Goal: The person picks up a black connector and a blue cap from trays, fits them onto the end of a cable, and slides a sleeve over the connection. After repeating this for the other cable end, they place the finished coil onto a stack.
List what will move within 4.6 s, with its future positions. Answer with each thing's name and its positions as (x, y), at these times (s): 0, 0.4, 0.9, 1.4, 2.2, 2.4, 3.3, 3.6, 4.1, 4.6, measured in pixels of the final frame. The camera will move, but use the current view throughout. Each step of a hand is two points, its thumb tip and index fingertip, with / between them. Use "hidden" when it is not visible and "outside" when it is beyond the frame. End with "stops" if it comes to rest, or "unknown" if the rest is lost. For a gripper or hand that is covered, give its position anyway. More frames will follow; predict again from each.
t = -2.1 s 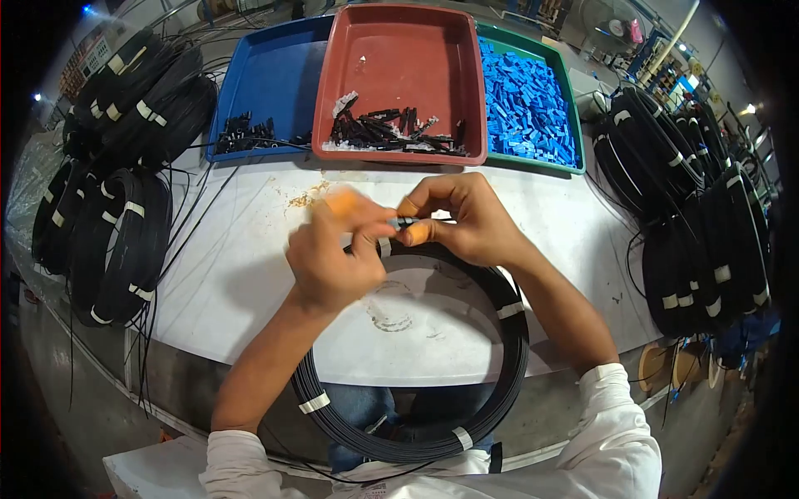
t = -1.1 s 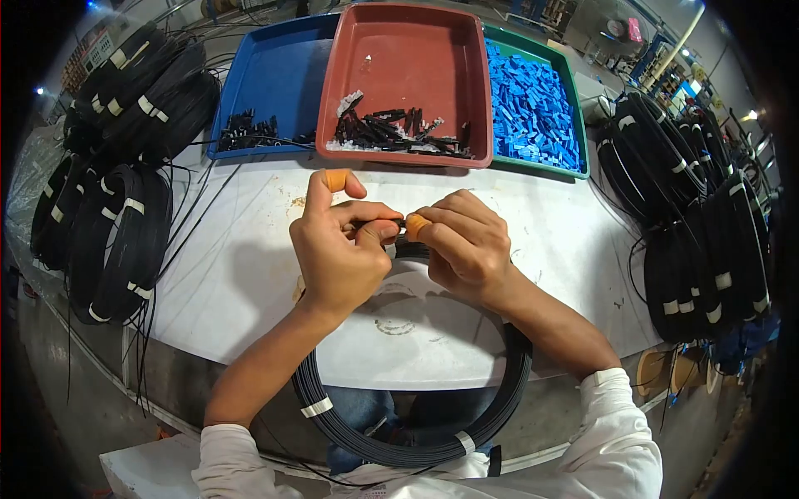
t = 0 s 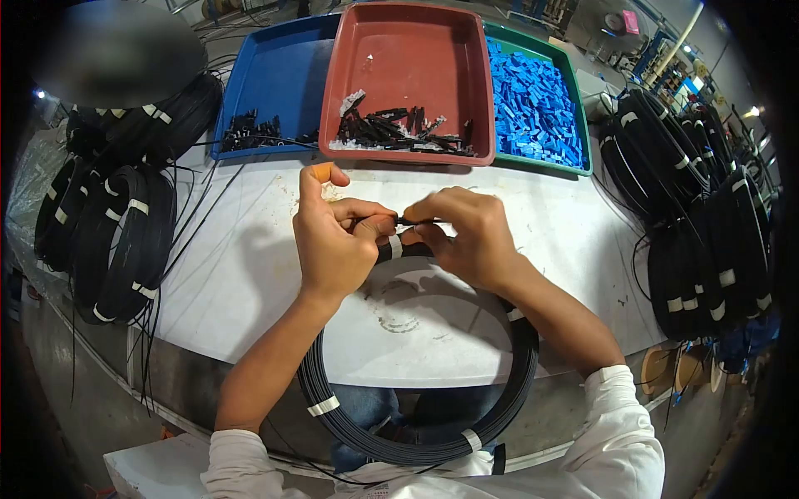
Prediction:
black connector: (401, 221) (412, 235) (413, 233) (404, 225) (415, 239) (398, 226) (412, 242) (401, 224) stops
left hand: (378, 216)/(345, 183) (391, 227)/(378, 229) (380, 217)/(357, 226) (383, 212)/(362, 196) (384, 219)/(376, 218) (387, 217)/(355, 196) (396, 230)/(390, 241) (387, 212)/(354, 194) (379, 214)/(349, 195) (381, 220)/(363, 181)
right hand: (420, 232)/(414, 220) (415, 238)/(416, 232) (410, 242)/(420, 235) (417, 239)/(416, 227) (412, 244)/(419, 238) (419, 241)/(413, 233) (420, 247)/(421, 239) (426, 232)/(420, 224) (419, 234)/(423, 223) (433, 239)/(428, 228)

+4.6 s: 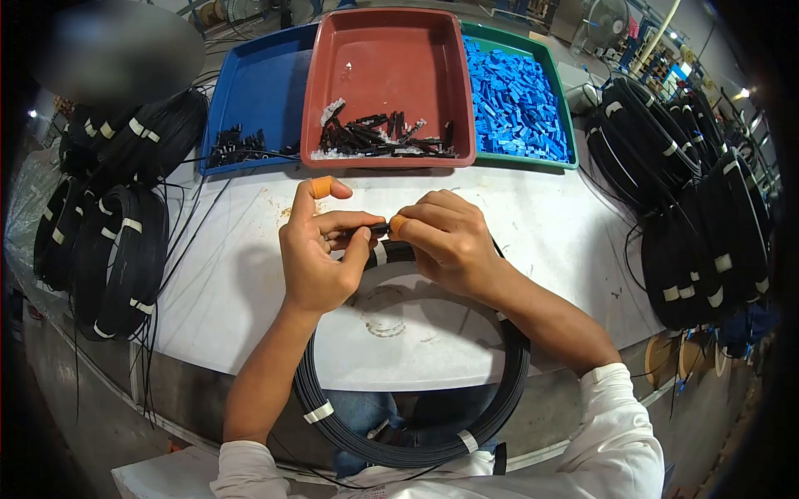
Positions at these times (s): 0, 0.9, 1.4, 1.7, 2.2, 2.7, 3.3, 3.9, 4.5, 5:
black connector: (381, 228) (378, 258) (374, 263) (375, 237) (381, 244) (383, 252) (387, 259) (387, 256) (380, 253) (361, 230)
left hand: (361, 228)/(340, 190) (361, 265)/(362, 228) (364, 266)/(365, 235) (354, 244)/(353, 205) (367, 246)/(370, 214) (372, 262)/(370, 226) (378, 265)/(378, 228) (367, 262)/(370, 231) (367, 256)/(362, 223) (356, 245)/(351, 190)
right hand: (413, 243)/(405, 233) (402, 262)/(396, 254) (398, 274)/(393, 259) (397, 244)/(391, 230) (413, 245)/(403, 240) (408, 264)/(407, 253) (410, 257)/(405, 255) (406, 261)/(410, 255) (401, 255)/(394, 248) (408, 238)/(376, 227)

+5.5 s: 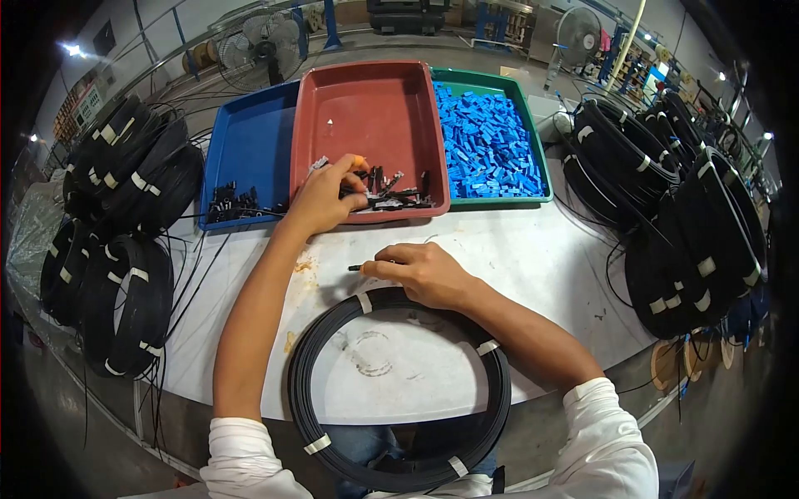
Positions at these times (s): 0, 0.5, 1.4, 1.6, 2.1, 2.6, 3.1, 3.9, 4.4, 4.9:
small white cap: hidden hidden (322, 241) (331, 253) (317, 263) (345, 271) stops
left hand: (358, 196)/(362, 171) (371, 193)/(377, 168) (313, 240)/(311, 226) (323, 256)/(321, 236) (309, 268)/(307, 252) (333, 274)/(336, 264) (335, 270)/(338, 258) (340, 274)/(341, 262) (340, 276)/(344, 268) (352, 280)/(333, 238)
right hand: (396, 275)/(364, 266) (391, 281)/(365, 268) (403, 265)/(371, 255) (408, 264)/(370, 259) (413, 277)/(369, 272) (413, 278)/(376, 270) (408, 280)/(370, 267) (409, 281)/(371, 269) (408, 284)/(370, 270) (401, 283)/(370, 267)

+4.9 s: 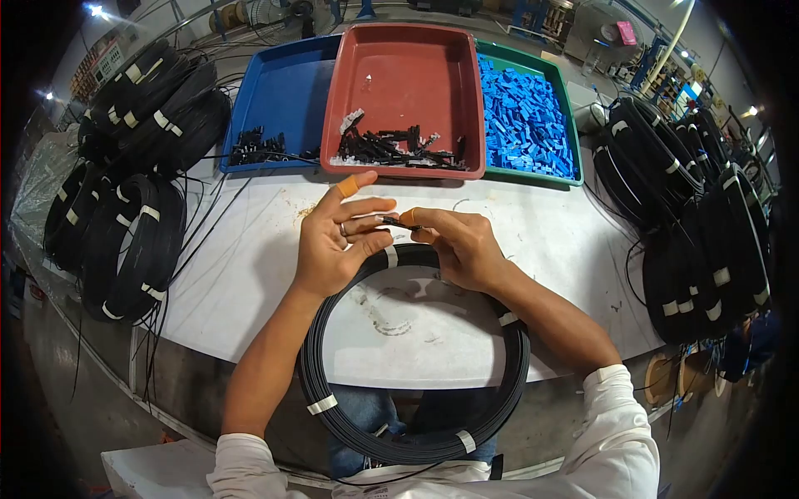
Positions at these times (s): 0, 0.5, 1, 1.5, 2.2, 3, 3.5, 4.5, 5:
coiled black cable: (413, 354) (411, 352) (413, 354) (417, 351) (443, 339) (449, 353) (417, 357) stops
black connector: (393, 221) (388, 229) (403, 231) (397, 241) hidden hidden (398, 227) stops
blue connector cap: hidden hidden hidden hidden hidden hidden (361, 173) (351, 201) (356, 196)
left hand: (386, 226)/(371, 181) (389, 234)/(368, 184) (388, 237)/(380, 203) (386, 245)/(388, 214) (482, 146)/(485, 141) (534, 133)/(536, 126) (356, 169)/(350, 162) (359, 212)/(356, 195) (349, 205)/(351, 184)
right hand: (433, 238)/(406, 215) (435, 249)/(397, 225) (420, 241)/(422, 232) (410, 250)/(415, 238) (408, 254)/(409, 238) (407, 260)/(409, 237) (419, 235)/(421, 226) (422, 237)/(411, 221) (421, 237)/(411, 222)

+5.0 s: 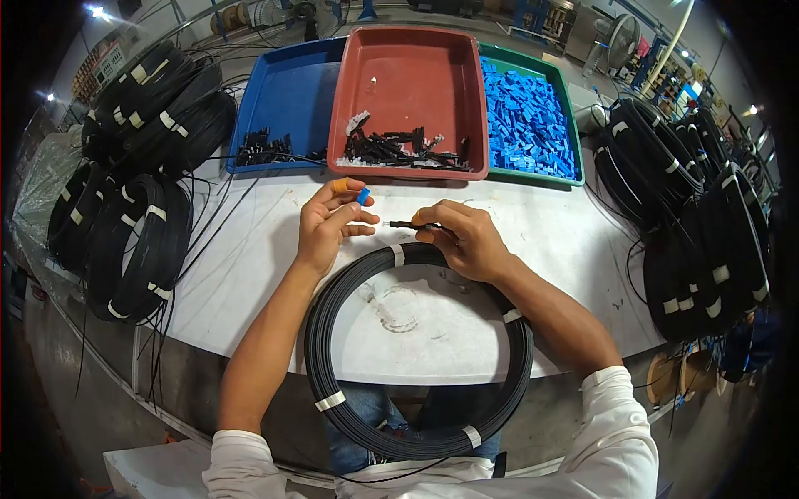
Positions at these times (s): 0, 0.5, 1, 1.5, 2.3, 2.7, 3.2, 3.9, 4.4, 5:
black connector: (401, 225) (402, 222) (401, 218) (396, 220) (408, 222) (404, 224) (411, 226) (413, 244) (411, 234) (405, 239)
blue connector cap: (363, 196) (367, 208) (375, 216) (370, 217) (375, 214) (381, 222) (392, 229) (395, 249) (395, 237) (396, 239)
left hand: (356, 205)/(358, 184) (369, 209)/(371, 203) (378, 222)/(377, 204) (371, 215)/(370, 206) (382, 219)/(377, 205) (387, 228)/(376, 201) (394, 239)/(386, 203) (400, 254)/(388, 214) (397, 243)/(390, 226) (377, 241)/(387, 238)
right hand: (427, 236)/(417, 221) (429, 232)/(418, 217) (436, 233)/(411, 216) (432, 241)/(403, 215) (429, 232)/(430, 209) (430, 230)/(429, 203) (434, 232)/(431, 202) (445, 241)/(437, 244) (430, 238)/(426, 230) (428, 254)/(422, 247)

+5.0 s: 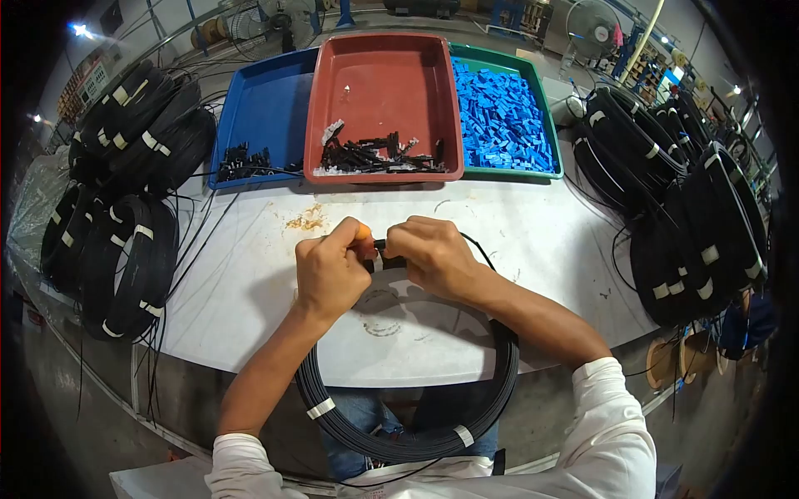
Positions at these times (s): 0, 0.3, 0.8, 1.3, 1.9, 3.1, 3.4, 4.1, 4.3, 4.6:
left hand: (353, 248)/(363, 243) (356, 238)/(357, 222) (354, 236)/(347, 230) (356, 245)/(362, 248) (360, 248)/(355, 237) (360, 250)/(359, 239) (352, 241)/(349, 229) (367, 244)/(355, 232) (374, 247)/(363, 250) (363, 248)/(358, 236)
right hand: (404, 257)/(397, 250) (399, 243)/(396, 241) (389, 252)/(392, 243) (389, 252)/(398, 247) (399, 260)/(397, 258) (397, 257)/(396, 249) (389, 250)/(390, 239) (399, 253)/(391, 252) (391, 248)/(395, 244) (403, 255)/(399, 252)

